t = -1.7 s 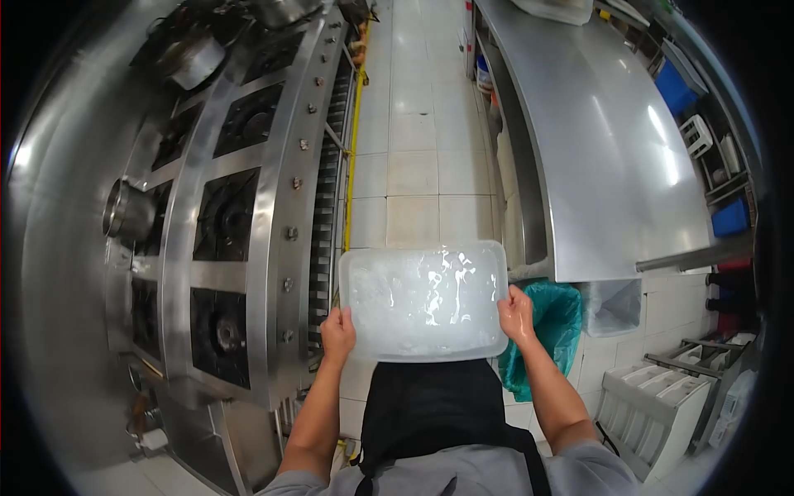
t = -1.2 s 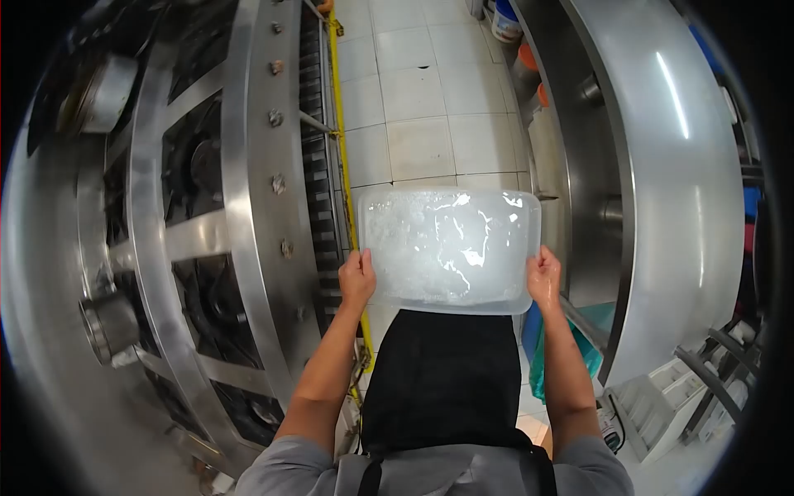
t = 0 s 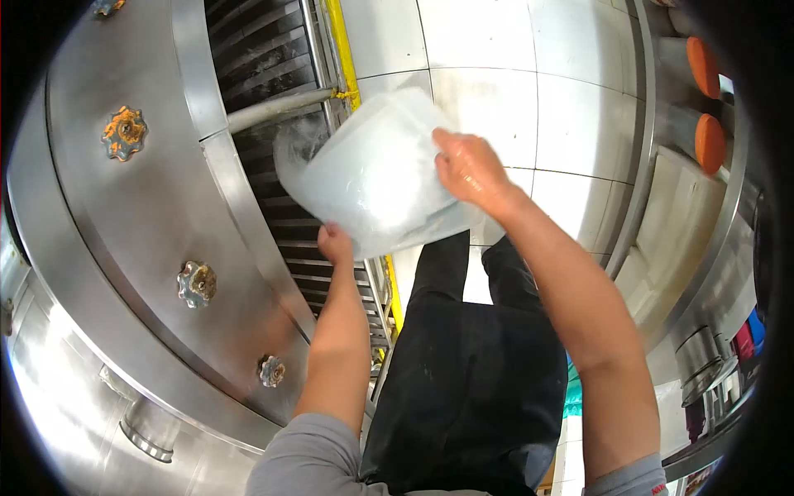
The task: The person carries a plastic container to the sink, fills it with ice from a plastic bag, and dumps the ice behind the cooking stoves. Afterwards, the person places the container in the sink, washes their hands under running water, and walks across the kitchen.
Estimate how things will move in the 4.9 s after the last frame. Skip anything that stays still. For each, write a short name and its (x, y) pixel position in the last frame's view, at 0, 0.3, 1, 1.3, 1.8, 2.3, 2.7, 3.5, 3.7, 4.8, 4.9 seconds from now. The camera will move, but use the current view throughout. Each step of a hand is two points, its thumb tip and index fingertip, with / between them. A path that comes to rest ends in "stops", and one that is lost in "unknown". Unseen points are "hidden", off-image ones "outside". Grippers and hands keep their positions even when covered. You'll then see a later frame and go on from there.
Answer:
translucent plastic container: (385, 176) (393, 230) (522, 179) (531, 41) outside (394, 63) (486, 226) (400, 332) (419, 343) (445, 320) (425, 323)
left hand: (330, 221)/(335, 227) (334, 274)/(341, 280) (369, 157)/(363, 177) (383, 34)/(373, 56) outside/(285, 9) (305, 132)/(304, 144) (369, 213)/(362, 215) (377, 351)/(374, 345) (385, 361)/(379, 354) (415, 319)/(417, 308) (412, 327)/(414, 317)
right hand: (445, 155)/(445, 149) (448, 208)/(449, 202) (643, 224)/(649, 237) (658, 78)/(665, 91) unknown

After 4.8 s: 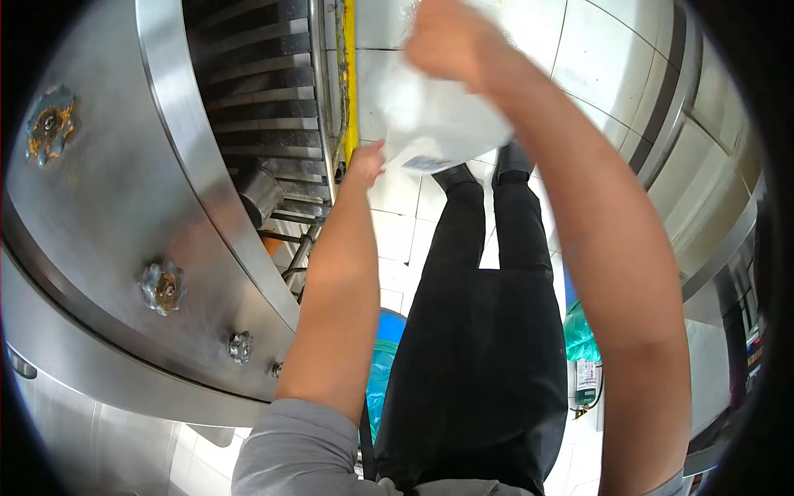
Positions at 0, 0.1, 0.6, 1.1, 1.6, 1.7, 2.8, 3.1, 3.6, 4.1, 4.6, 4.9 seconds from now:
translucent plastic container: (440, 118) (402, 125) (508, 157) (621, 266) (473, 433) (461, 460) (385, 421) (333, 444) (232, 430) (232, 376) (222, 386) (222, 386)
left hand: (380, 153)/(384, 138) (371, 172)/(377, 160) (393, 192)/(389, 169) (403, 343)/(384, 312) (396, 420)/(390, 414) (416, 427)/(412, 422) (527, 426)/(528, 423) (497, 424)/(498, 419) (365, 446)/(363, 441) (274, 455)/(270, 450) (185, 395)/(185, 386) (183, 388)/(178, 387)
right hand: (437, 44)/(445, 49) (375, 68)/(386, 63) (612, 184)/(619, 189) (706, 336)/(703, 333) outside outside (368, 450)/(366, 448) (328, 479)/(325, 480) (238, 454)/(238, 452) (230, 399)/(231, 391) (203, 420)/(202, 411) (192, 413)/(192, 407)

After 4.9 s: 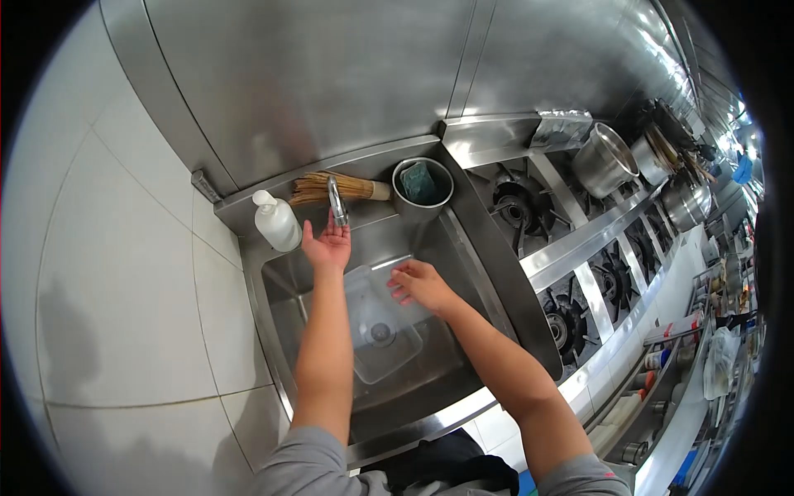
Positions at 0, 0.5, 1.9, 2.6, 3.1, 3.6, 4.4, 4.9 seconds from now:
left hand: (314, 220)/(336, 216) (339, 252)/(361, 237) (340, 242)/(349, 244) (351, 245)/(355, 248) (322, 196)/(310, 197) (460, 337)/(451, 322) (349, 248)/(356, 256) (325, 208)/(343, 200)
right hand: (395, 273)/(393, 275) (341, 244)/(345, 245) (348, 269)/(351, 266) (352, 289)/(349, 272) (495, 430)/(486, 410) outside outside outside

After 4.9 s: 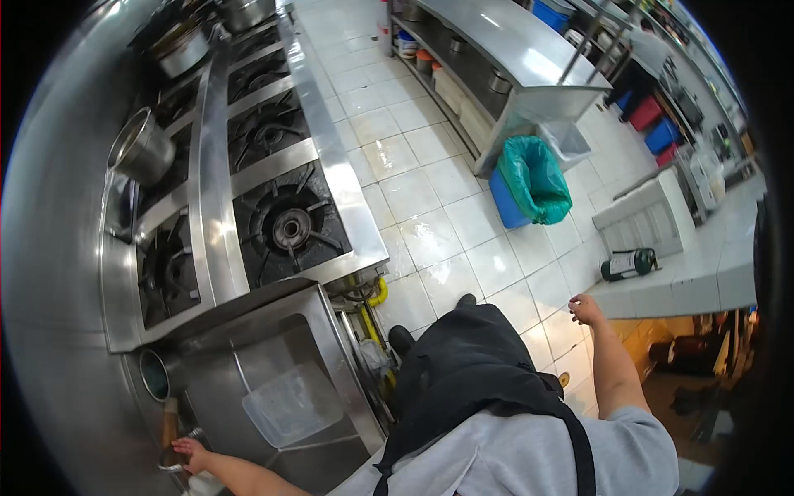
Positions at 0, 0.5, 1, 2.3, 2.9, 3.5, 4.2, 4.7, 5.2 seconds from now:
left hand: (180, 463)/(174, 448) (370, 241)/(362, 230) (496, 272)/(496, 269) (648, 358)/(646, 354) (694, 465)/(700, 459) unknown
right hand: (570, 306)/(570, 303) (577, 340)/(576, 341) (587, 400)/(584, 402) (584, 451)/(580, 450) (581, 488)/(578, 487) outside outside (664, 493)/(664, 491) (660, 492)/(659, 489)

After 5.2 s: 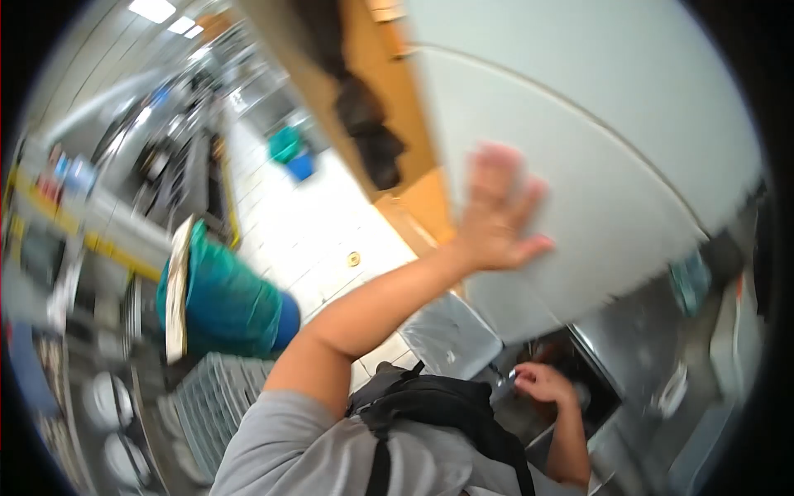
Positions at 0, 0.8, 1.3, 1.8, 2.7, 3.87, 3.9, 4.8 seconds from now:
left hand: (545, 242)/(541, 181) (242, 304)/(243, 301) (247, 328)/(250, 335) (255, 255)/(257, 261) (225, 215)/(225, 216) (210, 156)/(210, 159) (209, 152)/(209, 155) (212, 136)/(211, 138)
right hand: (518, 382)/(517, 371) (418, 334)/(423, 338) (330, 209)/(334, 209) (286, 182)/(290, 183) (244, 143)/(247, 143) (238, 119)/(240, 121) (239, 119)/(241, 121) (218, 105)/(219, 107)

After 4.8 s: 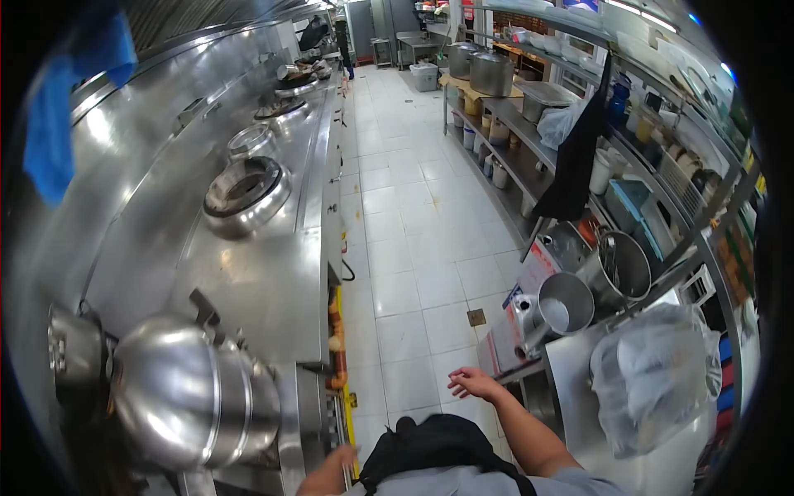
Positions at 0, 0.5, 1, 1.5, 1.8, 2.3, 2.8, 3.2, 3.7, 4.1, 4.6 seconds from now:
left hand: (358, 448)/(353, 452) (350, 260)/(348, 267) (350, 229)/(350, 232) (362, 140)/(362, 143) (357, 153)/(355, 155) (366, 90)/(366, 93) (362, 102)/(361, 104) (370, 78)/(369, 80) (377, 76)/(377, 77) (391, 67)/(390, 68) (433, 41)/(434, 42)
right hand: (454, 375)/(452, 376) (447, 226)/(447, 231) (469, 226)/(470, 230) (457, 163)/(456, 165) (428, 110)/(429, 113) (432, 118)/(432, 119) (417, 82)/(418, 84) (416, 82)/(416, 84) (424, 71)/(424, 73) (424, 67)/(425, 68) (433, 66)/(432, 68)

